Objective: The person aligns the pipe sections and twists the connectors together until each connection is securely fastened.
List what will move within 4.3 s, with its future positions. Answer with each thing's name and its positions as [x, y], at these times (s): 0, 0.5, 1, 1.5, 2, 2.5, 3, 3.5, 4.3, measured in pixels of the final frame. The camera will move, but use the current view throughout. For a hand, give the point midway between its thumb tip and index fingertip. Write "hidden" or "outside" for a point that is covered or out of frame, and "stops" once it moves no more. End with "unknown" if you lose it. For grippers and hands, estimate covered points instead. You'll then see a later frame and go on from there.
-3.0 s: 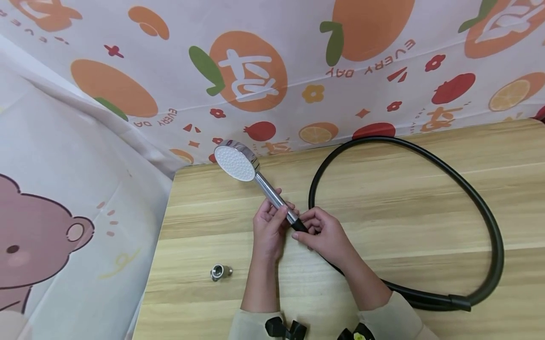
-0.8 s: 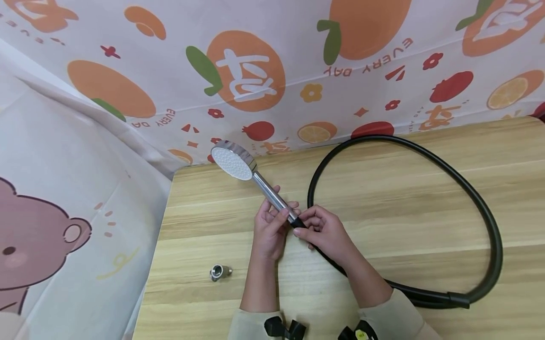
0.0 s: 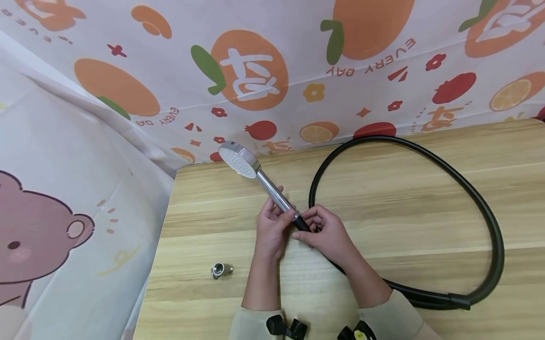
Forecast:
chrome shower head: [253, 168] [252, 168] [249, 167] [234, 174] [238, 176] stops
black shower hose: [445, 164] [445, 166] [444, 164] [440, 166] [442, 169] [442, 169] [448, 174] [447, 176] [437, 175]
left hand: [274, 198] [275, 202] [272, 199] [254, 196] [257, 199] [248, 200] [252, 201] [252, 204] [253, 217]
right hand: [283, 227] [282, 225] [286, 218] [288, 227] [388, 257] [426, 303] [423, 251] [343, 210] [344, 193]

